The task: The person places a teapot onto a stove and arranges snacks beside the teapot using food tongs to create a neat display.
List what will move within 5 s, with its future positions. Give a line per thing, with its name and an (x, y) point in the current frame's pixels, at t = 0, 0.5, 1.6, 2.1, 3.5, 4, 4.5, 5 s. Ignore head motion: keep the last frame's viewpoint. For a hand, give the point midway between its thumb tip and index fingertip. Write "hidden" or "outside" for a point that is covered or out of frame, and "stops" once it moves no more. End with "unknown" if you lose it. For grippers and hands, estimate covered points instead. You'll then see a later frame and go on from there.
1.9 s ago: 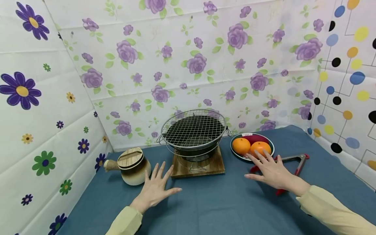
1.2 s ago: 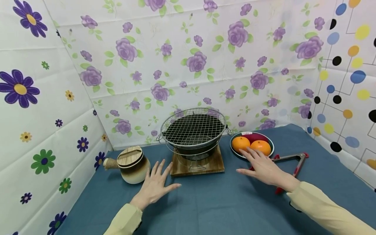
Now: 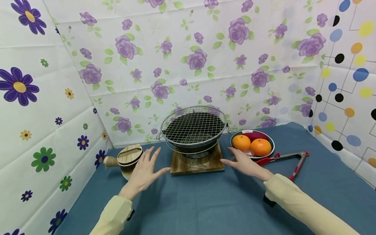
right hand: (222, 153) (220, 153) (218, 156) (217, 158) stops

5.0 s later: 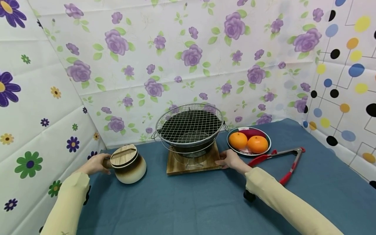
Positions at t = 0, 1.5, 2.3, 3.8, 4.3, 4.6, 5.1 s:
brown and cream ceramic teapot with wooden lid: (129, 166) hidden (129, 169) (124, 157) (127, 145) (126, 139) (128, 127)

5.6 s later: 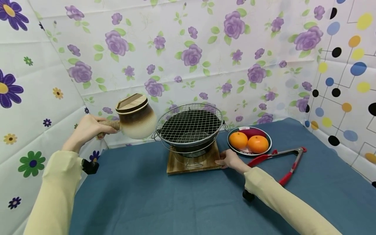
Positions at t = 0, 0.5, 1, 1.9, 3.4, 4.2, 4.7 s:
brown and cream ceramic teapot with wooden lid: (137, 117) (147, 111) (158, 109) (175, 105) (180, 107) stops
left hand: (116, 130) (127, 122) (138, 120) (156, 117) (161, 119) stops

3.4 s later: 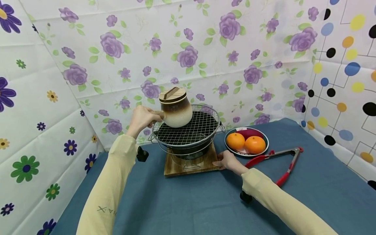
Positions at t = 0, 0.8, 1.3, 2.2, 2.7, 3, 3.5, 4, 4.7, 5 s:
left hand: (157, 121) (157, 121) (158, 120) (155, 120) (157, 119) (157, 116) (153, 113) (147, 112) (142, 117) (141, 118)

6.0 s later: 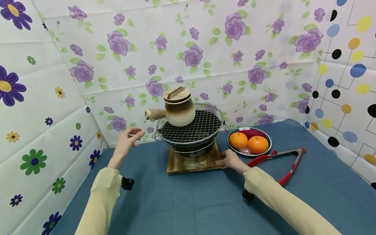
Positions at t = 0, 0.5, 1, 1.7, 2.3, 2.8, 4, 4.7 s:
left hand: (143, 130) (150, 140) (156, 146) (164, 151) (165, 156) (168, 159) (169, 162) (169, 162)
right hand: (214, 159) (214, 159) (214, 159) (217, 156) (221, 153) (228, 149) (257, 148) (276, 151)

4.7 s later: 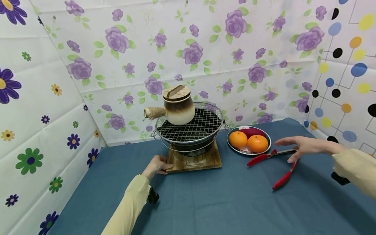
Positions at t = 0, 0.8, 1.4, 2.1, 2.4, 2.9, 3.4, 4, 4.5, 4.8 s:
red and steel food tongs: (280, 162) (280, 162) (282, 162) (282, 162) (282, 163) (278, 163) (270, 147) (274, 138) (280, 136) (281, 139)
right hand: (275, 150) (283, 156) (280, 158) (279, 160) (280, 162) (275, 161) (271, 148) (278, 139) (285, 139) (286, 141)

